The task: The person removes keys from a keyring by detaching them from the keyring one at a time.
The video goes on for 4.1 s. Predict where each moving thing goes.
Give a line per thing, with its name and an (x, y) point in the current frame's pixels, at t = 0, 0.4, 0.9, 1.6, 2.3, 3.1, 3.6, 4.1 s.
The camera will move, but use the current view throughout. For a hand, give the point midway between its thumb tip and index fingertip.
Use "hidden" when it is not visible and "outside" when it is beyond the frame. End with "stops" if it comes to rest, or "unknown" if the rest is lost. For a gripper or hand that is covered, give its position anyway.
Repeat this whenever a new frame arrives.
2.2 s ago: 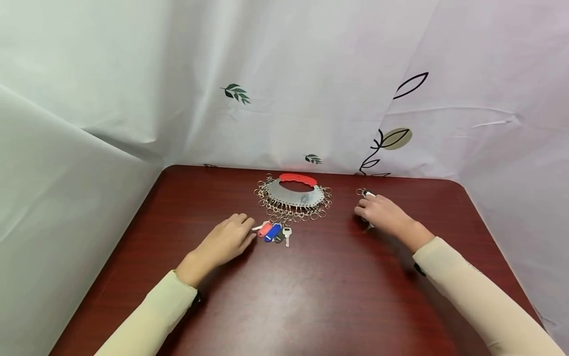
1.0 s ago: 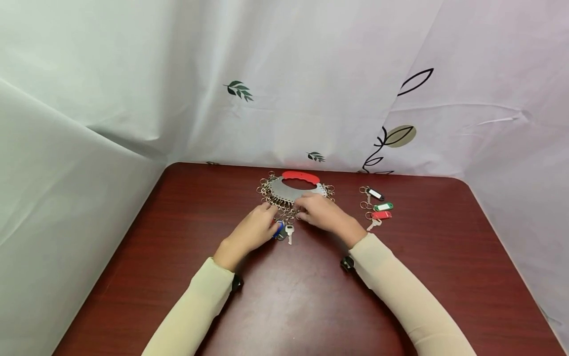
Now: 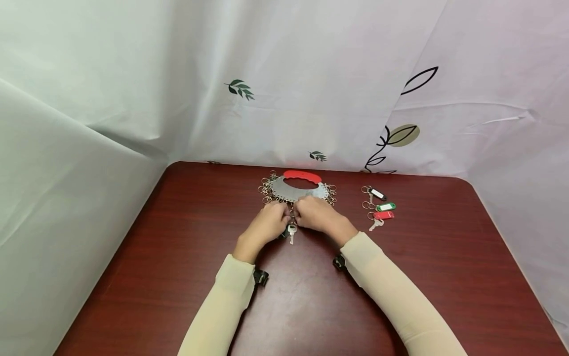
key with black tag: (290, 231) (294, 231) (295, 229) (295, 223) stops
left hand: (283, 220) (290, 218) (291, 217) (291, 212) stops
right hand: (298, 219) (299, 217) (302, 216) (300, 208) (297, 211) (294, 207) stops

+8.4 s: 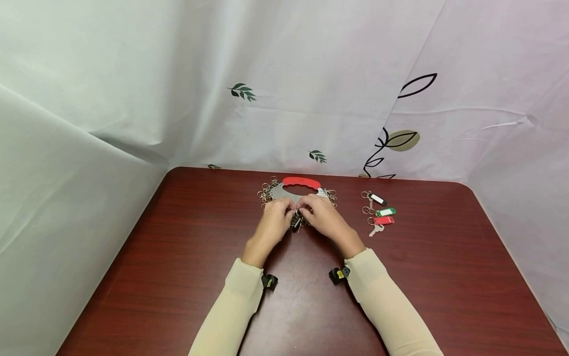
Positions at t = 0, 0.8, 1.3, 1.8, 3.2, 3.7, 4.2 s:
key with black tag: (297, 222) (297, 221) (298, 222) (298, 222) (298, 219) (303, 213) (309, 207)
left hand: (290, 212) (291, 214) (291, 213) (292, 214) (290, 213) (290, 216) (292, 225)

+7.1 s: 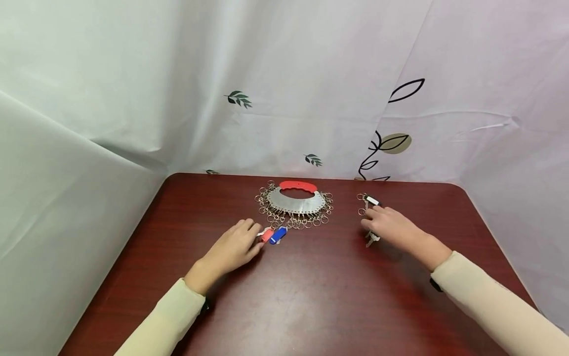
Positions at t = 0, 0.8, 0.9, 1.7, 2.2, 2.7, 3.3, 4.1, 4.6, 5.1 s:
left hand: (255, 240) (258, 236) (260, 234) (279, 228) (283, 228) unknown
right hand: (370, 228) (356, 226) (350, 223) (305, 209) (294, 211) (293, 216) (295, 217) (286, 219) stops

